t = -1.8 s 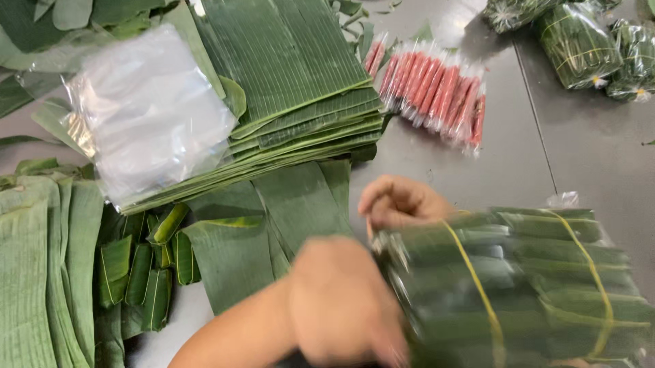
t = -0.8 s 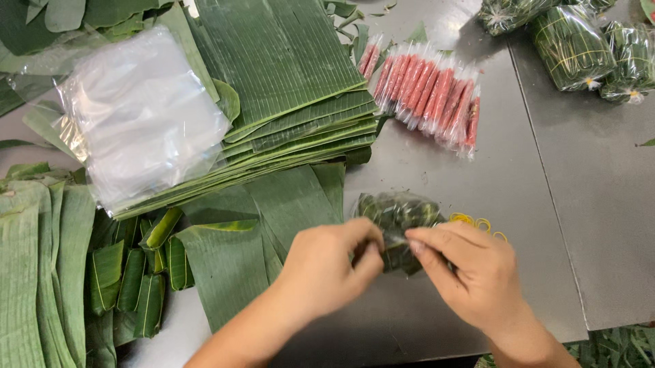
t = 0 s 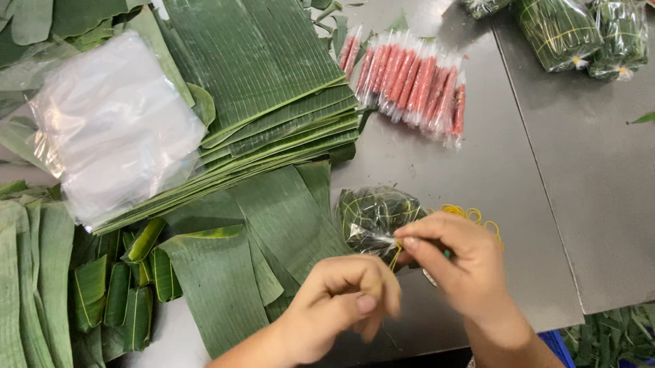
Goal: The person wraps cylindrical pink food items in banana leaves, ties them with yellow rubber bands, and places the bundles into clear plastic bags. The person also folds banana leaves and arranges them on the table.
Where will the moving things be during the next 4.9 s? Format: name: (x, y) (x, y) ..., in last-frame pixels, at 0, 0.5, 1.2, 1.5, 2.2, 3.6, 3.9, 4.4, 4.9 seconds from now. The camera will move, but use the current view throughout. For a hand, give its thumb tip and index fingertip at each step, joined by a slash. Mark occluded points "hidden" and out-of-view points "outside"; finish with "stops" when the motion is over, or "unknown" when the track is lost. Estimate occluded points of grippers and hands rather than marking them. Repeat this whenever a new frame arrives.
clear bag of leaf-wrapped bundles: (379, 222) (385, 228) (515, 58) (497, 44) stops
stack of clear plastic bags: (118, 128) (118, 128) (112, 108) (98, 93) (250, 241) (236, 274) outside hidden hidden
left hand: (387, 303)/(380, 293) (415, 280)/(414, 268) (173, 183)/(147, 144) (117, 142)/(108, 145) (270, 310)/(273, 286) (249, 290)/(258, 271) (136, 301)/(141, 273) (48, 284)/(21, 251) (232, 312)/(198, 267)
right hand: (414, 242)/(405, 236) (392, 261)/(406, 206) (501, 149)/(489, 131) (365, 240)/(355, 230) (330, 261)/(349, 210) (289, 272)/(278, 266) (306, 277)/(297, 257) (311, 303)/(302, 261) (304, 285)/(304, 250)

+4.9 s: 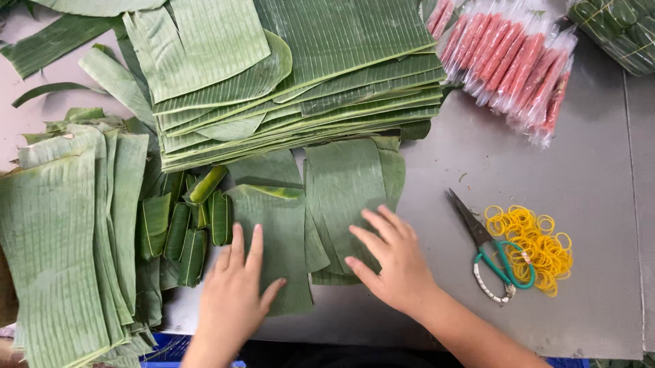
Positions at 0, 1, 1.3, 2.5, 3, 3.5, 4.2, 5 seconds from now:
small pile of banana leaf strips: (312, 220) (352, 206) (355, 206) (375, 221) stops
large stack of banana leaves: (305, 70) (305, 70) (305, 70) (305, 70) (305, 70) (305, 70) (305, 70) (295, 49)
bunch of plastic-wrapped pink rolls: (510, 61) (510, 61) (510, 61) (510, 61) (533, 58) (602, 85) (637, 123) (637, 123)
left hand: (278, 274)/(253, 224) (338, 212)/(316, 180) (360, 241)/(360, 211) (348, 227)/(325, 190) (354, 228)/(330, 190) (354, 230)/(337, 195) (354, 228)/(336, 195) (354, 221)/(337, 192)
right hand: (352, 262)/(357, 227) (377, 247)/(372, 222) (374, 239)/(363, 237) (473, 104)/(484, 81) (442, 46)/(450, 17) (501, 117)/(515, 74) (526, 78)/(508, 85) (411, 53)/(410, 49)

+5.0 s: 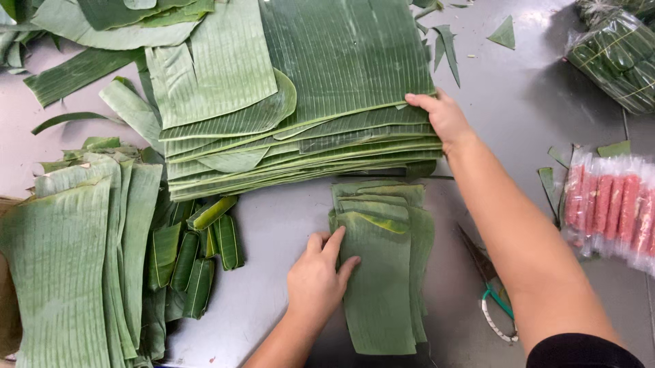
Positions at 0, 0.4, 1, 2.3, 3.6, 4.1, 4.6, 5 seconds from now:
large stack of banana leaves: (302, 90) (355, 97) (442, 107) (402, 100) stops
pale split banana leaf piece: (213, 66) (213, 66) (213, 66) (344, 160) (188, 173) (138, 229) (93, 280) (252, 143)
rounded banana leaf piece: (251, 114) (251, 114) (251, 114) (251, 114) (251, 114) (251, 114) (370, 77) (367, 162)
left hand: (357, 259)/(340, 228) (357, 260)/(342, 231) (359, 260)/(343, 231) (332, 213)/(340, 195) (262, 206)/(271, 190) unknown
right hand: (412, 95)/(410, 89) (479, 120)/(478, 106) (575, 147)/(598, 143) (383, 256)/(371, 239) (503, 207)/(491, 196) (352, 160)/(351, 152) (415, 114)/(418, 94) (375, 212)/(374, 198)

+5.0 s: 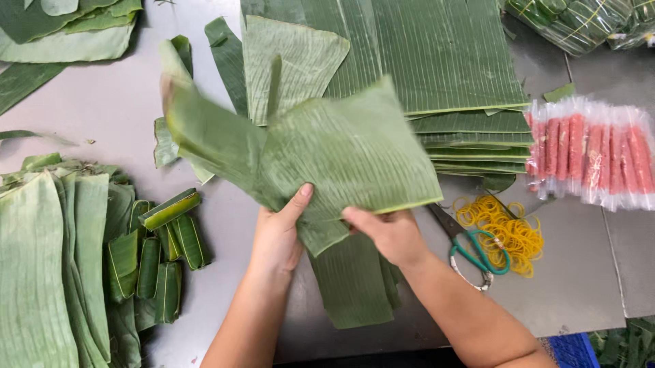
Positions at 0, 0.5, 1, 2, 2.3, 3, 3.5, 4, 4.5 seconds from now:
pale split banana leaf piece: (225, 148) (168, 195) (256, 186) (196, 178) (245, 158) (283, 178) (396, 217) (353, 280) (368, 300)
rounded banana leaf piece: (353, 158) (401, 130) (355, 220) (302, 187) (325, 189) (466, 225) hidden hidden hidden
left hand: (302, 195)/(298, 172) (221, 182)/(236, 171) (313, 230)/(311, 206) (271, 202)/(262, 184) (300, 213)/(299, 202) (307, 200)/(321, 197) (363, 269)/(366, 235) (356, 230)/(363, 222) (375, 274)/(372, 266)
right hand: (356, 206)/(353, 192) (459, 190)/(441, 215) (390, 219)/(369, 205) (372, 249)/(368, 193) (374, 245)/(377, 205) (433, 259)/(416, 277) (390, 221)/(392, 205) (391, 338)/(354, 288) (380, 268)/(388, 254)

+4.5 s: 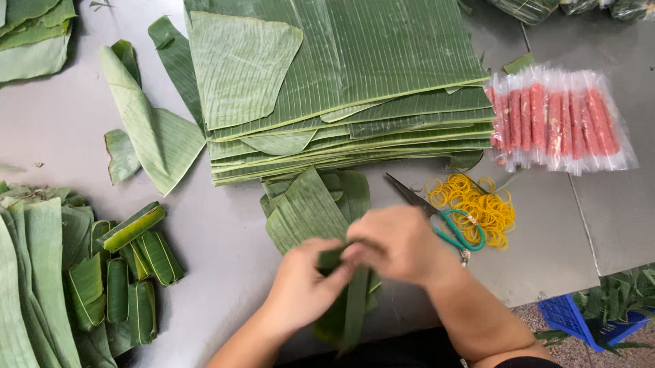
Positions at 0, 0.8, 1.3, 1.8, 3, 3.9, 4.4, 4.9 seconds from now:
bunch of plastic-wrapped pink rolls: (555, 121) (555, 121) (555, 121) (548, 125) (510, 147) stops
pale split banana leaf piece: (343, 291) (312, 233) (311, 220) (311, 220) (311, 220) (311, 220) (311, 220) (305, 221)
single plastic-wrapped pink roll: hidden (505, 116) (338, 246) (369, 232) (359, 225) (308, 264) (317, 264) (311, 255)
left hand: (350, 264)/(346, 256) (336, 301)/(341, 263) (331, 268)/(332, 254) (346, 272)/(348, 260) (341, 288)/(342, 267) (309, 267)/(311, 250) (285, 265)/(277, 277) (310, 280)/(305, 259)
right hand: (353, 257)/(361, 241) (507, 127)/(519, 128) (358, 278)/(360, 257) (601, 74)/(611, 89) (370, 233)/(379, 221) (329, 271)/(317, 251) (344, 260)/(352, 265) (335, 278)/(323, 257)

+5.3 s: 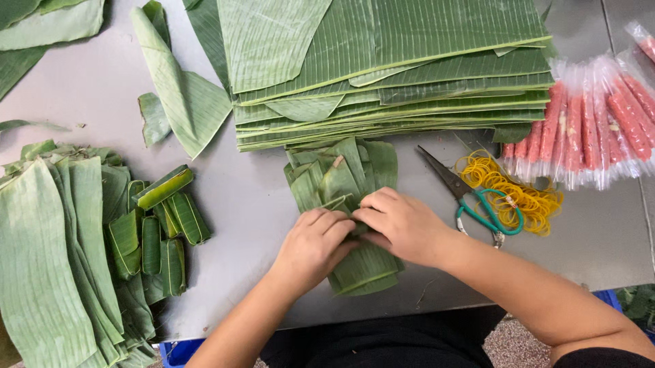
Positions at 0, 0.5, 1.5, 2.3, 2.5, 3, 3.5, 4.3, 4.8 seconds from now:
pale split banana leaf piece: (340, 194) (343, 201) (346, 231) (350, 230) (345, 222) (339, 201) (339, 191) (346, 206) (354, 207)
left hand: (346, 242)/(347, 226) (354, 269)/(360, 250) (351, 273)/(349, 268) (348, 252)/(345, 237) (342, 229)/(339, 218) (340, 213)/(336, 192) (340, 202)/(327, 173) (358, 215)/(342, 166) (361, 217)/(355, 182)
right hand: (366, 240)/(356, 218) (373, 227)/(354, 211) (370, 274)/(358, 249) (362, 248)/(356, 227) (359, 240)/(351, 217) (359, 218)/(345, 196) (363, 200)/(352, 158) (351, 250)/(340, 200) (358, 241)/(347, 191)

